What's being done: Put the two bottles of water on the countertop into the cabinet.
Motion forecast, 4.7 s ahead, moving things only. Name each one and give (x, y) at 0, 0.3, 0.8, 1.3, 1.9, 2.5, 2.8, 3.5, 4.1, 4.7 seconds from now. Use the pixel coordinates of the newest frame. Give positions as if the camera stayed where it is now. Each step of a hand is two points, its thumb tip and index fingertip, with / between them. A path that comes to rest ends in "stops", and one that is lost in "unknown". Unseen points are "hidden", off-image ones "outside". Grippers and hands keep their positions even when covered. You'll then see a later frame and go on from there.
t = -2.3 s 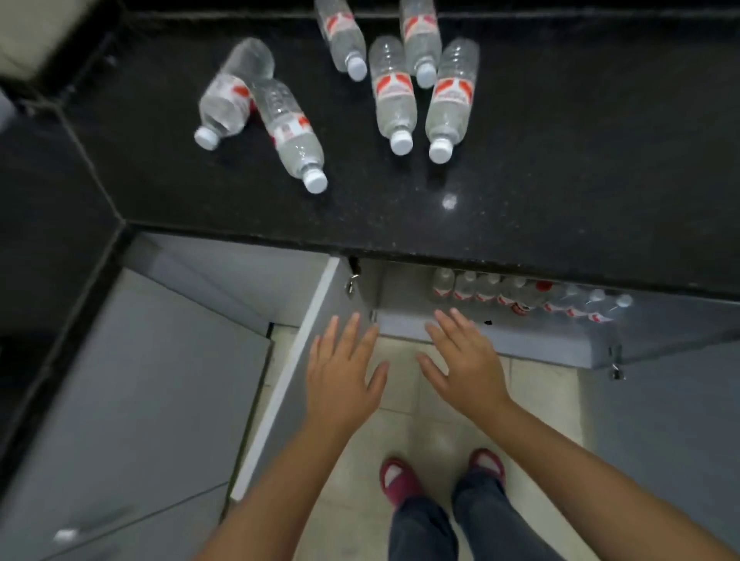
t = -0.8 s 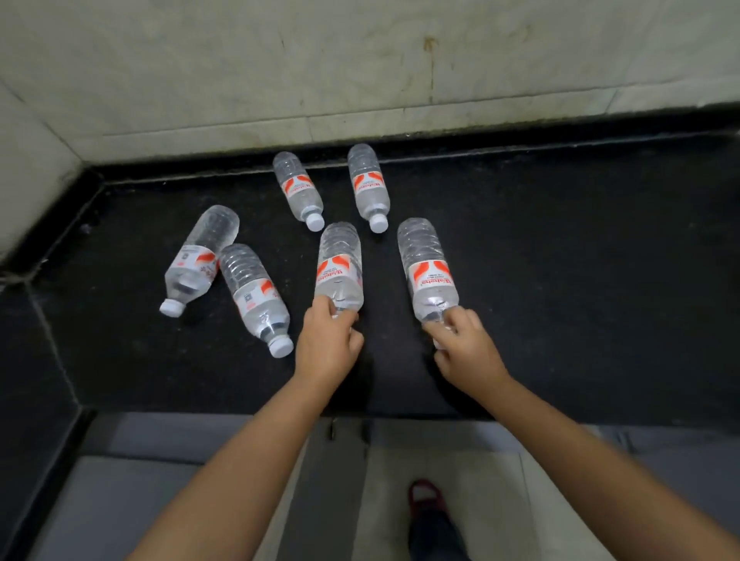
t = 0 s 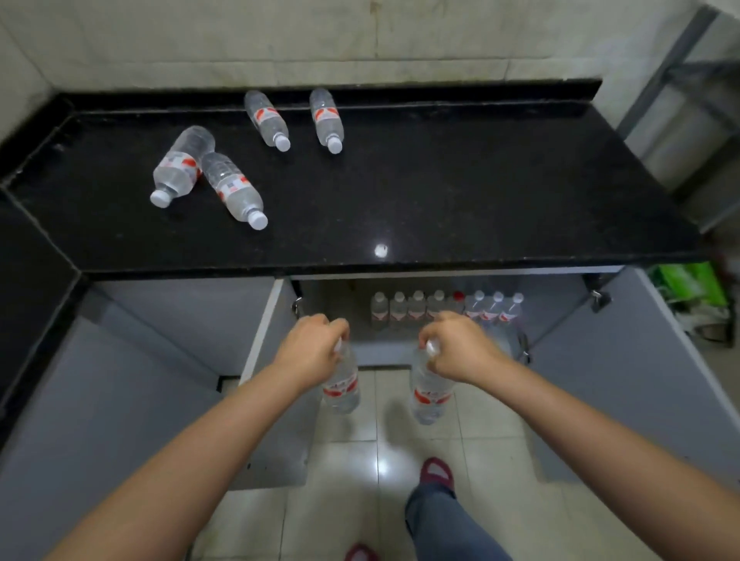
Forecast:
clear water bottle with white cap: (340, 379) (362, 360) (352, 348) (346, 342) (346, 343) (346, 343) (343, 335) (346, 320) stops
clear water bottle with white cap: (431, 387) (417, 357) (378, 344) (369, 341) (361, 322) (361, 318) stops
left hand: (335, 345)/(339, 328) (347, 357)/(351, 342) (345, 341)/(343, 333) (341, 333)/(333, 313) (338, 332)/(333, 313) (337, 332)/(335, 318) (336, 321)/(336, 310) (348, 305)/(348, 289) (342, 334)/(343, 319) (338, 329)/(323, 339)
right hand: (430, 351)/(414, 337) (426, 352)/(413, 345) (383, 336)/(379, 329) (366, 330)/(360, 322) (358, 309)/(356, 303) (356, 305)/(354, 297) (359, 306)/(355, 298) (359, 306)/(351, 289) (369, 332)/(365, 314) (372, 306)/(378, 318)

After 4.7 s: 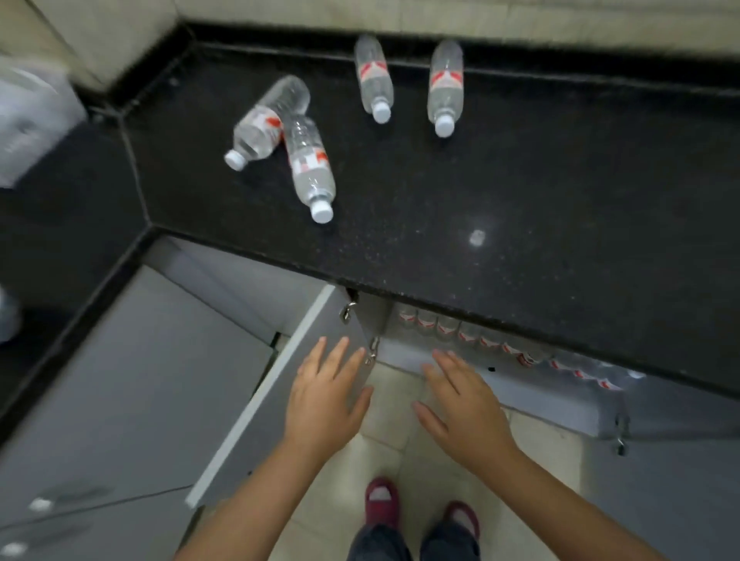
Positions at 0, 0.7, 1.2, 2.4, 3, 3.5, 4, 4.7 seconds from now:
clear water bottle with white cap: (309, 165) (299, 143) (294, 140) (534, 529) (557, 437) (557, 405) (564, 404) (586, 401)
clear water bottle with white cap: (445, 86) (445, 86) (439, 87) (643, 520) (616, 448) (595, 415) (605, 407) (608, 406)
left hand: (367, 383)/(351, 379) (337, 175)/(315, 133) (336, 187)/(324, 186) (507, 471)/(502, 434) (545, 422)/(552, 421) (557, 393)/(572, 391) (562, 387)/(584, 366) (595, 387)/(592, 372)
right hand: (416, 378)/(425, 380) (418, 143)/(435, 120) (440, 133)/(441, 121) (672, 489)/(644, 441) (634, 458)/(628, 440) (614, 404)/(614, 396) (626, 397)/(628, 389) (630, 391)/(629, 379)

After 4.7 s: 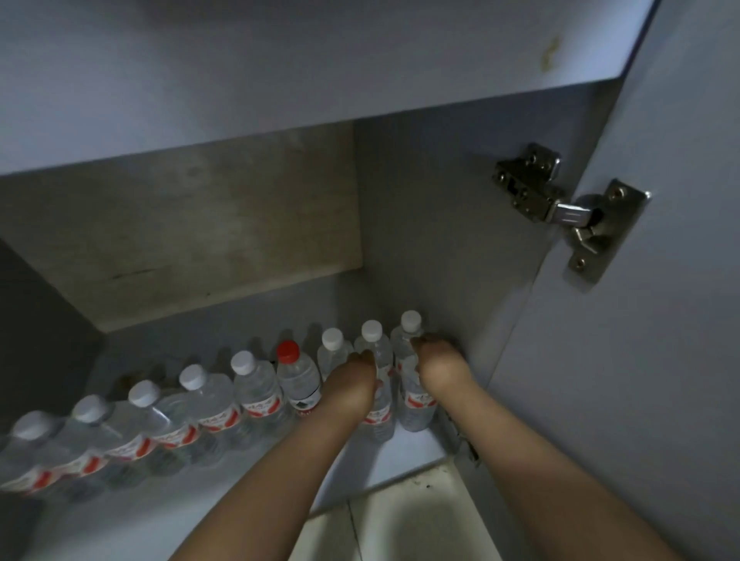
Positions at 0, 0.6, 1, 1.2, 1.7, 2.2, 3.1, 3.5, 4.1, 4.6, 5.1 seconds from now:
clear water bottle with white cap: (377, 407) (387, 400) (381, 387) stops
clear water bottle with white cap: hidden hidden hidden hidden hidden hidden hidden hidden hidden outside (225, 516)
clear water bottle with white cap: outside outside outside outside outside outside outside hidden hidden (318, 492) (319, 462)
left hand: (377, 375)/(366, 357) (383, 370)/(367, 334) (254, 493)/(256, 442) unknown
right hand: (419, 350)/(413, 336) (417, 383)/(424, 354) (355, 533)/(373, 473) outside unknown

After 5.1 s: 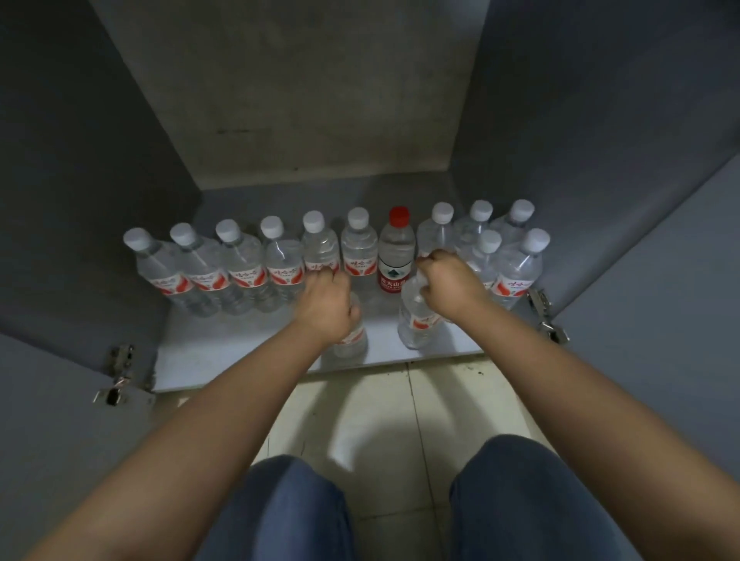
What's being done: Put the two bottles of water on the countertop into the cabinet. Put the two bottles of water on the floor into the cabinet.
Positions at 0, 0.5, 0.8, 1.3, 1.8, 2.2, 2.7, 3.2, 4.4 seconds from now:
clear water bottle with white cap: (349, 330) (345, 325) (352, 323) (394, 297) (404, 289) (401, 278) stops
clear water bottle with white cap: (420, 313) (433, 281) (433, 282) (432, 284) (434, 283) (443, 265) stops
left hand: (354, 301)/(339, 280) (354, 286)/(342, 264) (361, 291)/(347, 263) (403, 264)/(388, 244) (420, 261)/(407, 236) (398, 262)/(399, 233) (570, 39)/(500, 14) unknown
right hand: (428, 287)/(419, 266) (443, 248)/(444, 233) (443, 247)/(441, 227) (439, 249)/(437, 214) (433, 309)/(432, 263) (437, 283)/(439, 266) (693, 154)/(692, 106) unknown

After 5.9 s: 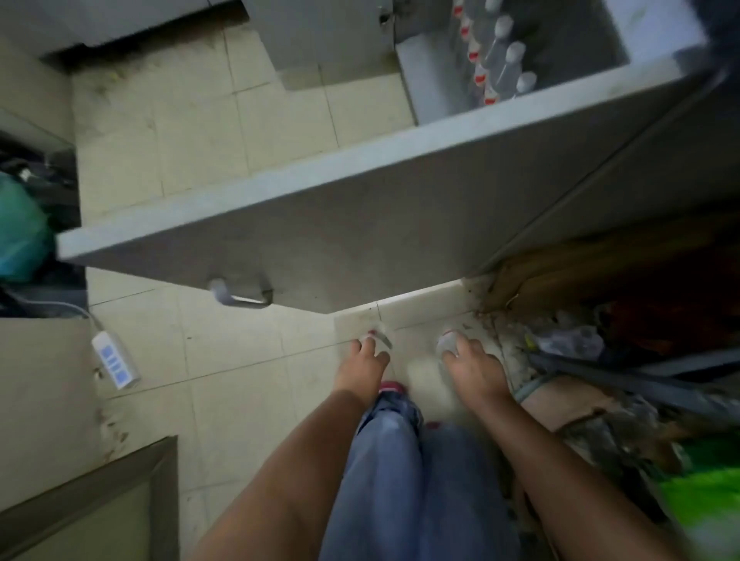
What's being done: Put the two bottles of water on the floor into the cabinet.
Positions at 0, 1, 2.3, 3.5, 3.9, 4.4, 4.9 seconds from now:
clear water bottle with white cap: (377, 342) (49, 256) (294, 7) (421, 83) (430, 78) (419, 75) (422, 80)
clear water bottle with white cap: (449, 345) (123, 287) (335, 55) (432, 115) (438, 112) (438, 117) (443, 121)
left hand: (368, 367)/(379, 351) outside/(27, 242) outside (437, 50)/(463, 50) (440, 56)/(465, 51) (441, 54)/(448, 41) (437, 57)/(452, 58)
right hand: (462, 424)/(455, 393) (87, 276)/(110, 254) (328, 15)/(346, 19) (446, 82)/(459, 84) (441, 78)/(463, 83) (449, 97)/(461, 85) (458, 95)/(472, 94)

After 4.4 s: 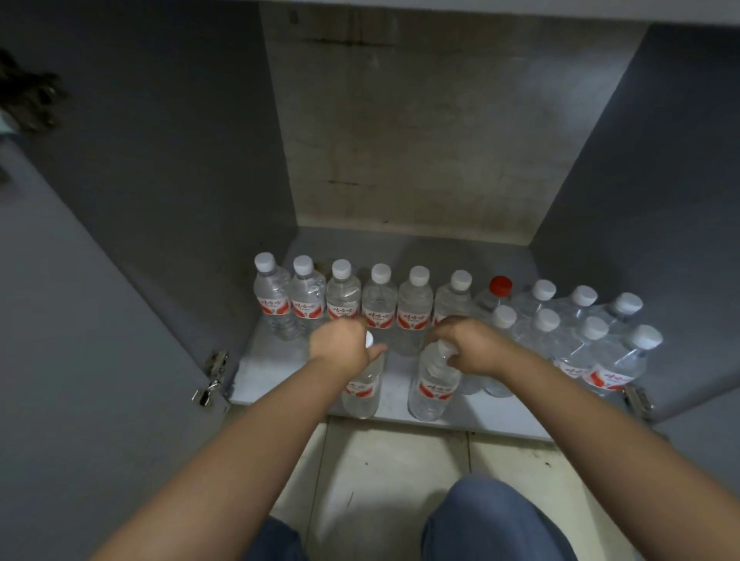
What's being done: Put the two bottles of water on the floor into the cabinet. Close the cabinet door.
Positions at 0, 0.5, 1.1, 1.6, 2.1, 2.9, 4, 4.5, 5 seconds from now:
clear water bottle with white cap: (363, 382) (374, 381) (411, 346) (412, 337) (412, 337) (412, 337) (412, 337) (412, 337) hidden
clear water bottle with white cap: (435, 384) (440, 380) (444, 355) (449, 343) (449, 343) (449, 343) (449, 343) (449, 343) hidden
gray cabinet door: (705, 457) (705, 457) (705, 457) (705, 457) (705, 457) outside outside outside outside
gray cabinet door: (81, 370) (81, 370) (81, 370) (81, 370) (81, 370) (81, 370) outside (112, 331) (228, 259)
left hand: (383, 340)/(358, 326) (381, 346)/(386, 331) (422, 316)/(420, 296) (403, 308)/(390, 317) (459, 347)/(442, 304) unknown
right hand: (448, 357)/(427, 337) (449, 345)/(444, 330) (449, 320)/(442, 294) (458, 347)/(452, 318) (609, 419)/(597, 356) unknown

